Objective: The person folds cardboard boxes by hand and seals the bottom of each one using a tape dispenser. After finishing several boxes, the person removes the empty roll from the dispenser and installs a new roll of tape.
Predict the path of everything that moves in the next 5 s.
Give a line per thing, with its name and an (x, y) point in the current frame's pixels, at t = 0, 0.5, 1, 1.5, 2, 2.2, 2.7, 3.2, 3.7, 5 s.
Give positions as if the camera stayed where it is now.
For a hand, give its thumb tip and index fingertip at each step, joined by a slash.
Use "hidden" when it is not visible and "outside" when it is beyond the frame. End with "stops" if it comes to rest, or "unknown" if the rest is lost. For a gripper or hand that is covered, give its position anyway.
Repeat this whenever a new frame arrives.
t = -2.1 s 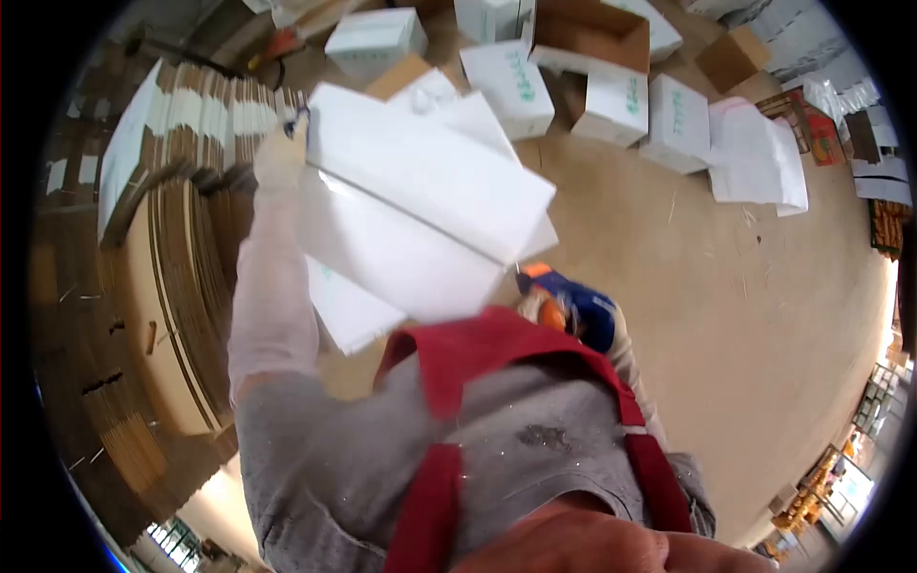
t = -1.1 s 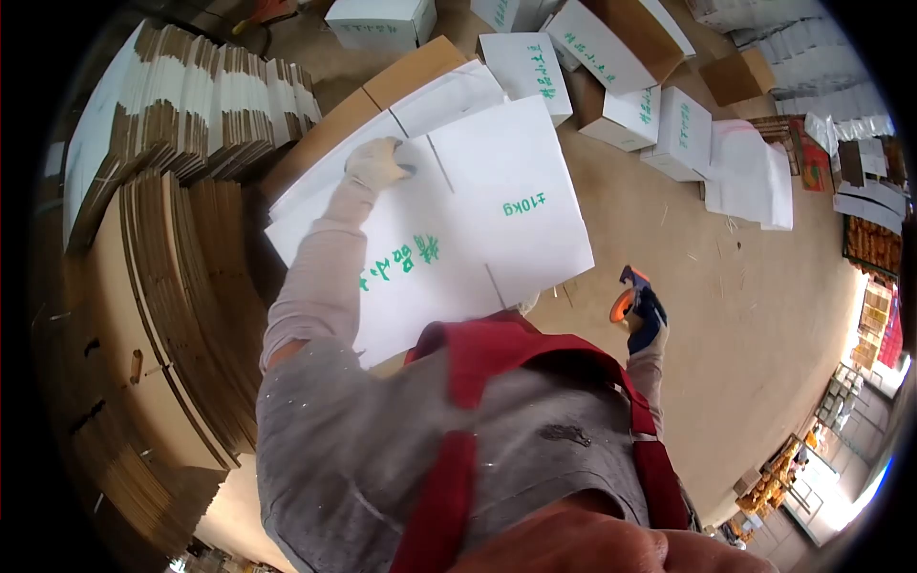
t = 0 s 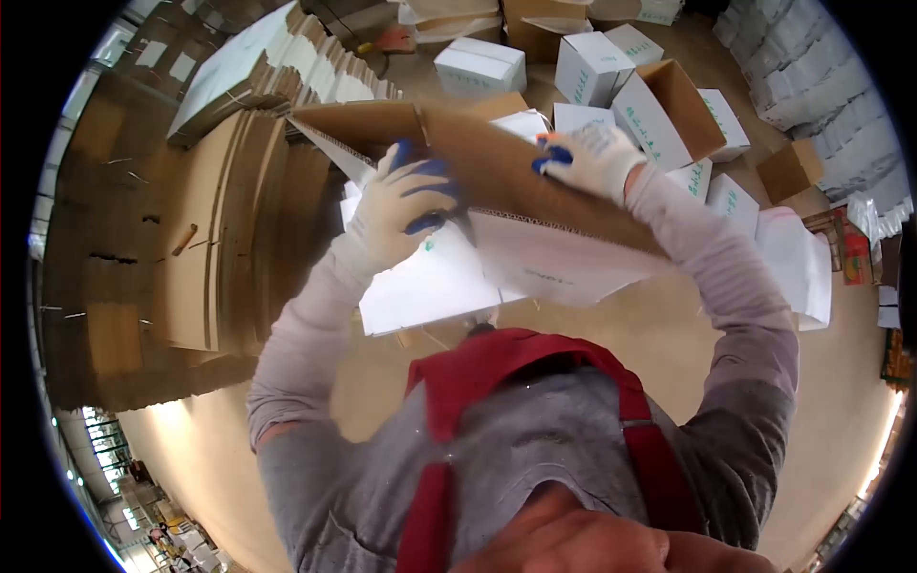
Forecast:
blue and orange tape dispenser: (550, 143) (568, 103) (569, 103) (535, 138) (499, 172) (496, 177) (487, 176) (504, 158) (485, 161) (579, 333)
white cardboard box: (480, 201) (494, 195) (479, 186) (469, 197) (443, 170) (444, 169) (452, 169) (460, 177) (486, 189) (503, 220)
left hand: (429, 224)/(446, 207) (560, 307)/(546, 282) (436, 120)/(419, 97) (467, 98)/(450, 80) (428, 88)/(442, 112) (452, 125)/(458, 157) (400, 79)/(400, 76) (462, 160)/(483, 152) (441, 122)/(445, 116) (457, 93)/(436, 80)
right hand: (542, 166)/(557, 149) (543, 123)/(559, 124) (544, 124)/(558, 127) (530, 189)/(515, 170) (530, 218)/(523, 213) (524, 230)/(517, 220) (527, 219)/(520, 206) (535, 190)/(523, 174) (517, 195)/(510, 187) (598, 357)/(592, 341)

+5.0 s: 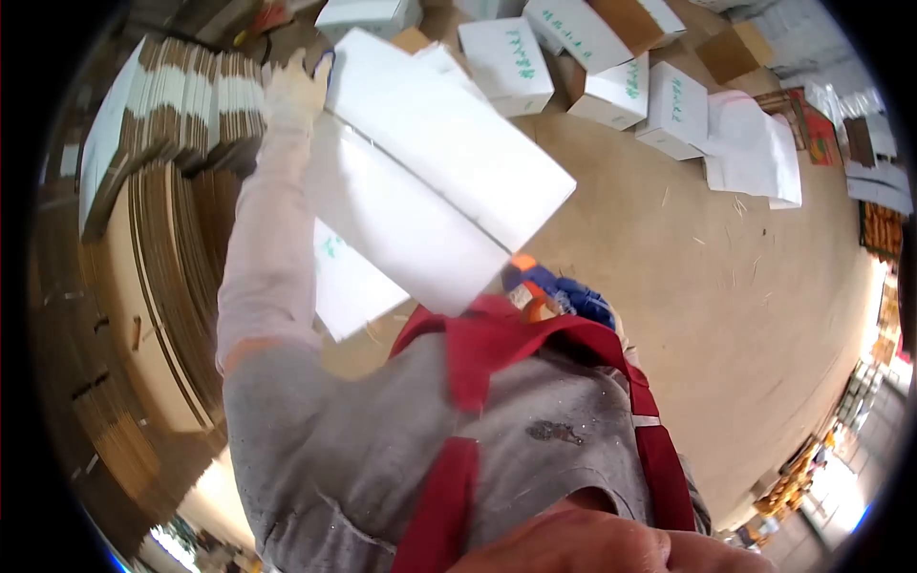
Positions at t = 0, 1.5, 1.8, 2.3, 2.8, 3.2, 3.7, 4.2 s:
blue and orange tape dispenser: (547, 291) (590, 85) (479, 54) (468, 35) (465, 35) (429, 90) (400, 133) (390, 147)
white cardboard box: (430, 172) (432, 12) stops
white cardboard box: (351, 279) (414, 154) (405, 139) (385, 175) (392, 174) (417, 173) (421, 163) (424, 159)
left hand: (331, 59)/(304, 53) (334, 188)/(337, 172) (322, 206)/(325, 189) (486, 249)/(465, 234) (344, 161)/(337, 125) (313, 63)/(286, 50) (285, 79)/(285, 71) (321, 116)/(346, 125)
right hand: (575, 313)/(563, 294) (614, 94)/(600, 86) (467, 96)/(489, 74) (438, 82)/(454, 67) (430, 93)/(453, 83) (435, 156)/(416, 138) (447, 197)/(434, 177) (443, 195)/(424, 181)

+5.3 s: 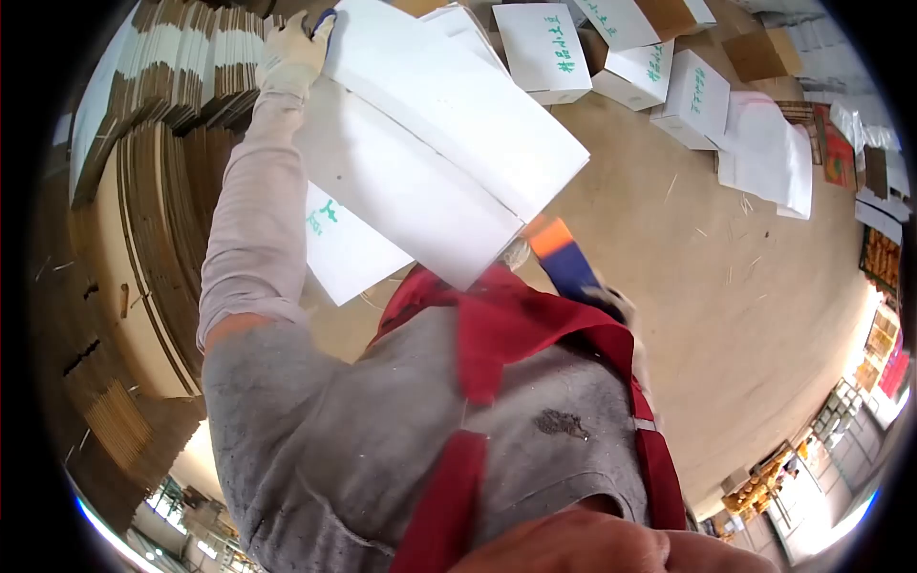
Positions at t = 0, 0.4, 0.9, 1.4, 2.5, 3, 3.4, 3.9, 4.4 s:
blue and orange tape dispenser: (565, 261) (577, 145) (595, 271) (668, 28) (493, 11) (442, 63) (360, 40) (357, 110) (371, 105)
white cardboard box: (437, 143) outside outside outside stops
white cardboard box: (348, 246) (348, 246) (398, 155) (325, 141) (343, 160) (324, 167) (370, 138) (340, 132) (347, 124)
right hand: (589, 315)/(585, 294) (588, 182)/(595, 158) (603, 271)/(594, 264) (699, 67)/(687, 47) (454, 65)/(475, 51) (422, 145)/(416, 118) (409, 141)/(389, 94) (401, 161)/(386, 150) (419, 155)/(405, 132)

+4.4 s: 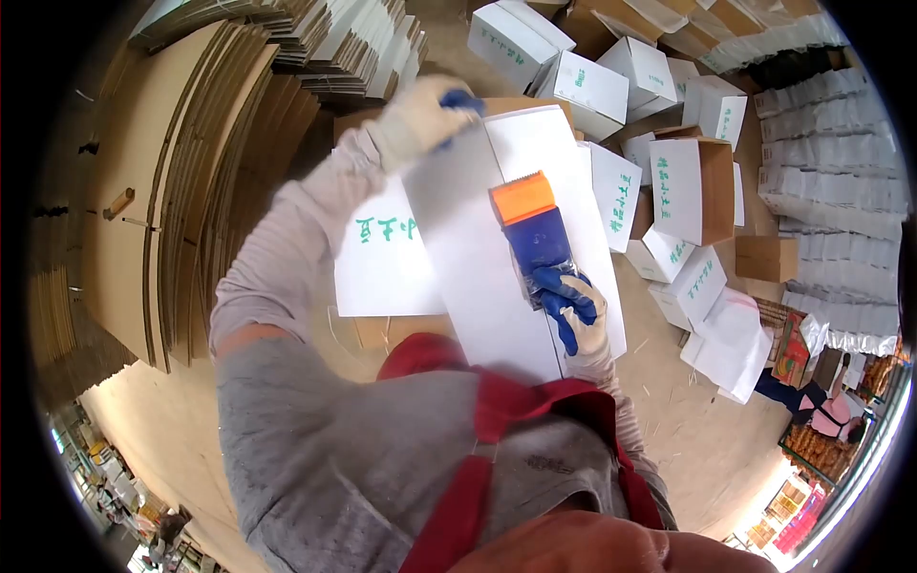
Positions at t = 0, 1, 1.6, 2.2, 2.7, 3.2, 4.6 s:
blue and orange tape dispenser: (534, 236) (536, 223) (526, 213) (546, 399) (651, 340) (561, 436) (696, 255)
white cardboard box: (513, 244) (520, 259) (536, 259) (549, 293) (681, 106) stops
white cardboard box: (387, 251) (387, 251) (387, 251) (387, 251) (387, 251) (489, 220) (639, 370)
left hand: (473, 114)/(474, 107) (491, 126)/(496, 114) (522, 102)/(492, 103) (518, 110)/(486, 88) (600, 40)/(600, 22) (493, 147)/(471, 149) (501, 409)/(508, 371)
right hand: (554, 308)/(551, 280) (574, 281)/(549, 250) (546, 258)/(544, 228) (551, 415)/(555, 400) (652, 367)/(648, 358) (553, 444)/(562, 435) (668, 279)/(669, 264)

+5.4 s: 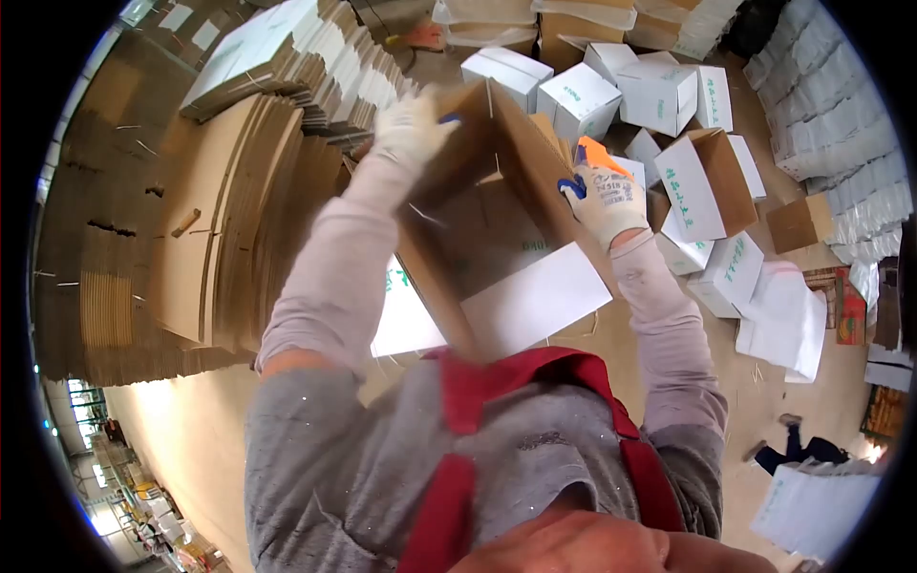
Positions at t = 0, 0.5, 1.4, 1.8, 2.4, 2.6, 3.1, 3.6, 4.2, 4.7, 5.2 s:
blue and orange tape dispenser: (596, 158) (554, 188) (502, 235) (502, 209) (519, 190) (517, 193) (486, 183) (482, 193) (570, 370) (587, 393) (603, 415)
white cardboard box: (494, 222) (499, 232) (490, 217) (481, 214) (476, 221) (476, 221) (489, 226) (513, 234) (501, 247) (620, 52) (620, 52)
white cardboard box: (405, 315) (405, 315) (405, 315) (405, 315) (405, 315) (405, 315) (405, 315) (405, 315) (405, 315) (405, 315) (504, 267)
left hand: (451, 121)/(436, 104) (461, 110)/(445, 94) (469, 178)/(478, 188) (434, 130)/(438, 129) (494, 183)/(505, 182) (499, 184)/(501, 183) (439, 125)/(436, 128) (469, 125)/(452, 136) (467, 125)/(447, 110) unknown
right hand: (569, 186)/(578, 182) (539, 242)/(526, 224) (523, 290)/(509, 272) (530, 262)/(520, 246) (544, 226)/(536, 218) (538, 230)/(527, 220) (513, 213)/(505, 204) (504, 232)/(504, 218) (575, 377)/(574, 365) unknown

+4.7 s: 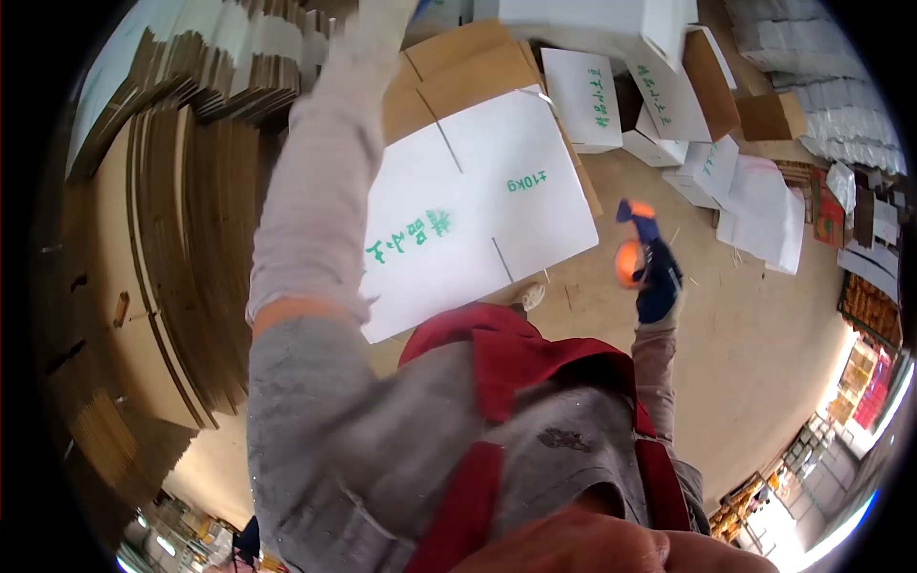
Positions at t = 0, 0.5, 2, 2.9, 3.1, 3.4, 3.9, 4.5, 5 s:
blue and orange tape dispenser: (610, 339) (627, 355) (681, 264) (517, 74) (548, 107) (444, 18) (398, 50) (407, 105) (418, 154)
white cardboard box: (466, 208) (484, 204) (476, 212) (498, 203) (506, 195) (496, 146) (495, 188) (506, 210) (496, 174)

